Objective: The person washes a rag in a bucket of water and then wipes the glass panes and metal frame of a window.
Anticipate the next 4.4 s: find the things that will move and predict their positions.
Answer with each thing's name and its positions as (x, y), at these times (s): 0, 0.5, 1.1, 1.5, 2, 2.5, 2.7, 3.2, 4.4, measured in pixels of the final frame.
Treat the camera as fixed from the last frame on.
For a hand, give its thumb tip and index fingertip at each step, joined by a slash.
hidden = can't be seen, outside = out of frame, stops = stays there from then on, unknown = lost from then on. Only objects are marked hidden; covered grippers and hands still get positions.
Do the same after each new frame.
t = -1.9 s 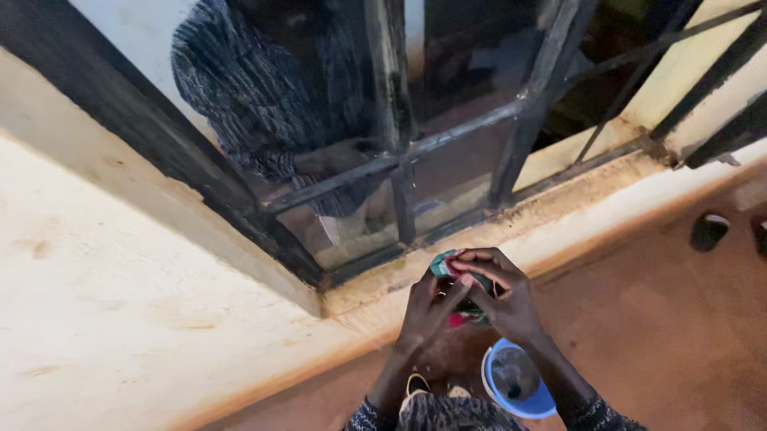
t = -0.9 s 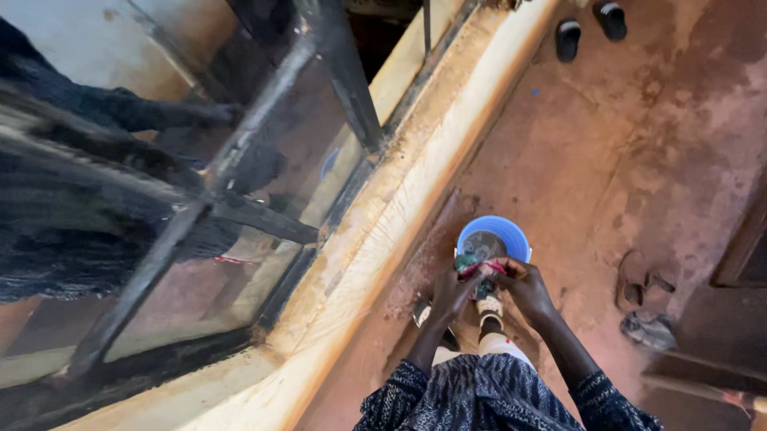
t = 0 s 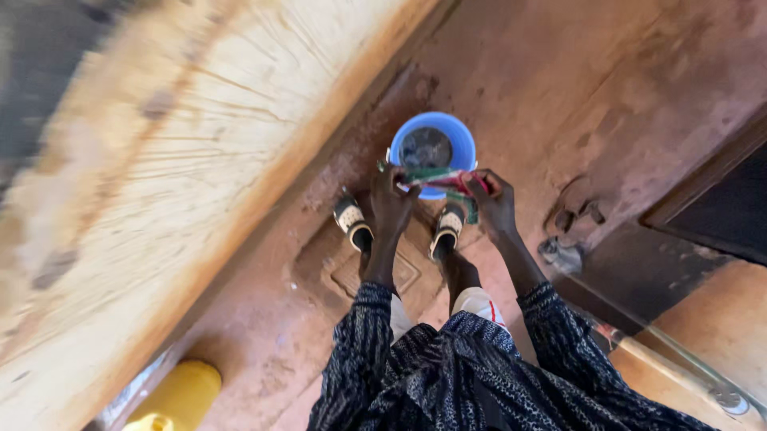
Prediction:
pink and green plaid rag: (448, 182) (438, 171) (432, 152) (427, 158) (420, 165) (422, 166) (423, 166) (423, 166) (434, 185)
left hand: (421, 188)/(404, 175) (429, 172)/(424, 172) (425, 159)/(421, 158) (431, 146)/(428, 148) (429, 143)/(431, 146) (426, 140)/(424, 139) (424, 141)/(426, 141) (418, 145)/(416, 143) (431, 175)/(432, 180)
right hand: (468, 178)/(465, 182) (438, 169)/(436, 167) (441, 142)/(443, 143) (425, 160)/(428, 152) (423, 167)/(419, 166) (428, 155)/(433, 151) (422, 163)/(422, 162) (430, 155)/(430, 153) (438, 176)/(433, 174)

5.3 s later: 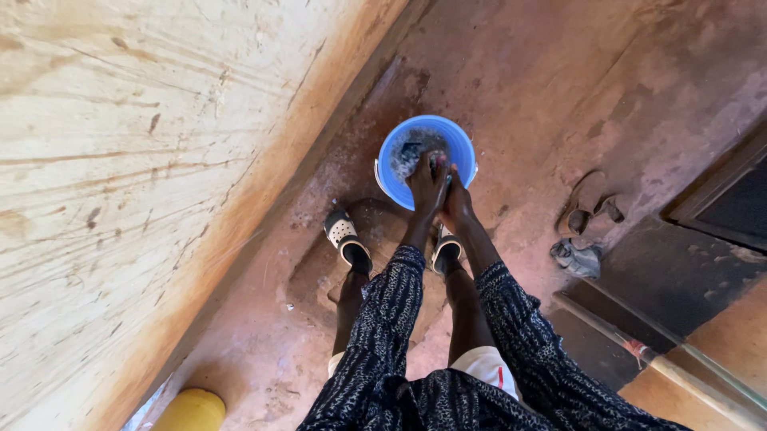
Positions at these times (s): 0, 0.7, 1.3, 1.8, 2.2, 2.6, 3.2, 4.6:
pink and green plaid rag: (443, 168) (444, 187) (444, 178) (434, 164) (426, 170) (427, 165) (425, 171) (447, 164)
left hand: (445, 162)/(439, 152) (458, 170)/(445, 172) (451, 147)/(453, 142) (422, 130)/(434, 152) (418, 135)/(425, 154) (351, 202)/(365, 212) (209, 399)/(232, 371) (426, 123)/(440, 151)
right hand: (454, 164)/(433, 170) (428, 198)/(429, 190) (430, 189)/(433, 178) (422, 184)/(429, 181) (420, 191)/(424, 185) (414, 187)/(424, 185) (423, 176)/(429, 179) (439, 175)/(453, 178)

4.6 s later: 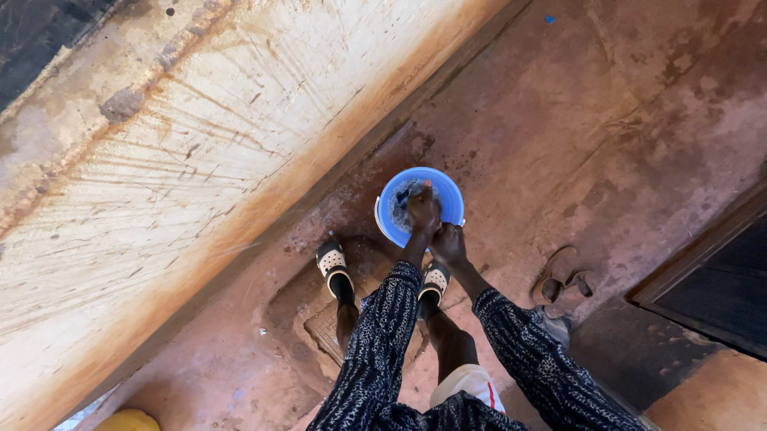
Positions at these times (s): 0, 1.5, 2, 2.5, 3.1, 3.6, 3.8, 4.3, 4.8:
pink and green plaid rag: (436, 223) (191, 315) outside outside outside outside outside outside outside
left hand: (429, 179)/(434, 209) (151, 340)/(130, 281) outside outside outside outside outside outside outside
right hand: (425, 229)/(437, 236) (216, 287)/(223, 270) outside outside outside outside outside (44, 371)/(8, 296) outside

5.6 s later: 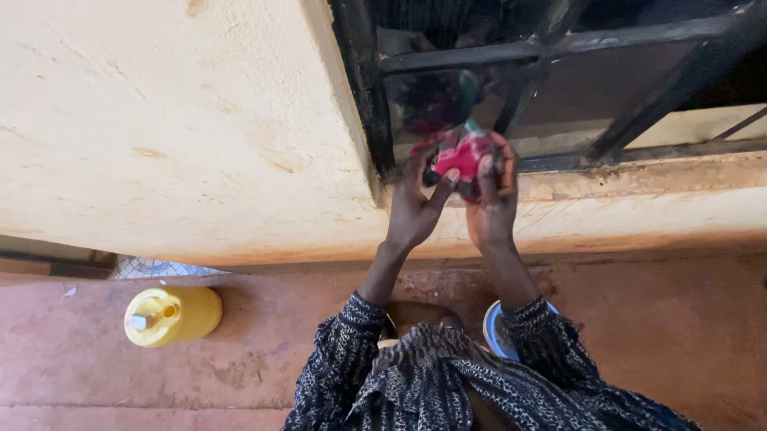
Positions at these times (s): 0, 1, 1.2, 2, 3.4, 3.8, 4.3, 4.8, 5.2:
pink and green plaid rag: (463, 158) (443, 124) (445, 121) (451, 99) (416, 135) (416, 87) (429, 137) (482, 91) (467, 135)
left hand: (455, 175)/(443, 149) (420, 145)/(415, 141) (425, 138)/(411, 132) (444, 109)/(428, 104) (404, 133)/(398, 133) (389, 120)/(380, 104) (406, 155)/(412, 158) (463, 113)/(456, 105) (451, 143)/(445, 131)
right hand: (490, 162)/(488, 137) (423, 145)/(421, 126) (430, 144)/(434, 110) (459, 110)/(481, 95) (416, 134)/(430, 130) (398, 107)/(400, 81) (415, 165)/(413, 146) (483, 95)/(498, 75) (474, 129)/(485, 120)

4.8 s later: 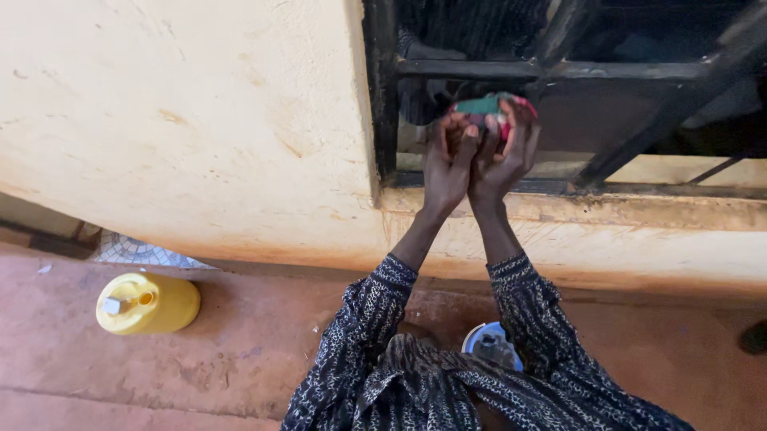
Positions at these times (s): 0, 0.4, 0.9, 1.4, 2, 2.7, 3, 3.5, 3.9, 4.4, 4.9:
pink and green plaid rag: (490, 115) (473, 154) (500, 116) (457, 114) (435, 147) (453, 174) (459, 187) (521, 213) (603, 175) (603, 122) (571, 116)
left hand: (471, 133)/(465, 126) (458, 159)/(452, 149) (425, 159)/(426, 151) (414, 159)/(428, 159) (402, 167)/(411, 166) (424, 185)/(421, 182) (445, 185)/(441, 173) (510, 191)/(519, 184) (531, 149)/(515, 129) (518, 125)/(513, 120) (518, 125)/(515, 119)
right hand: (491, 118)/(506, 102) (479, 149)/(491, 142) (485, 113)/(512, 96) (449, 119)/(460, 99) (413, 168)/(413, 148) (449, 169)/(464, 162) (471, 186)/(480, 168) (567, 219)/(525, 194) (648, 189)/(621, 154) (570, 115)/(607, 102) (544, 126)/(561, 107)

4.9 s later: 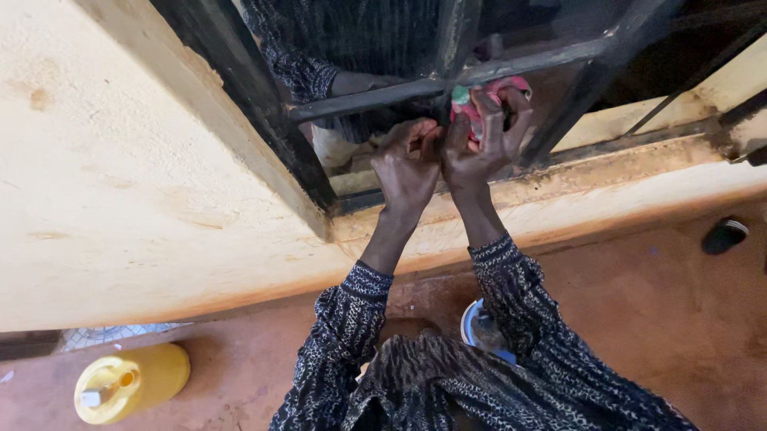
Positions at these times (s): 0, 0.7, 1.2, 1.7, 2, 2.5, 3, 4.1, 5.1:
pink and green plaid rag: (488, 105) (488, 104) (544, 83) (514, 126) (539, 112) (542, 111) (536, 102) (472, 129) (450, 182)
left hand: (436, 127)/(431, 122) (437, 126)/(430, 119) (435, 126)/(428, 119) (435, 128)/(429, 122) (435, 129)/(428, 124) (436, 129)/(429, 124) (438, 129)/(431, 123) (438, 139)/(435, 130) (436, 178)/(427, 172)
right hand: (463, 120)/(474, 99) (471, 108)/(485, 92) (516, 94)/(527, 77) (501, 129)/(516, 115) (560, 90)/(574, 89) (561, 91)/(572, 94) (533, 92)/(555, 78) (448, 145)/(464, 130) (439, 179)/(452, 171)

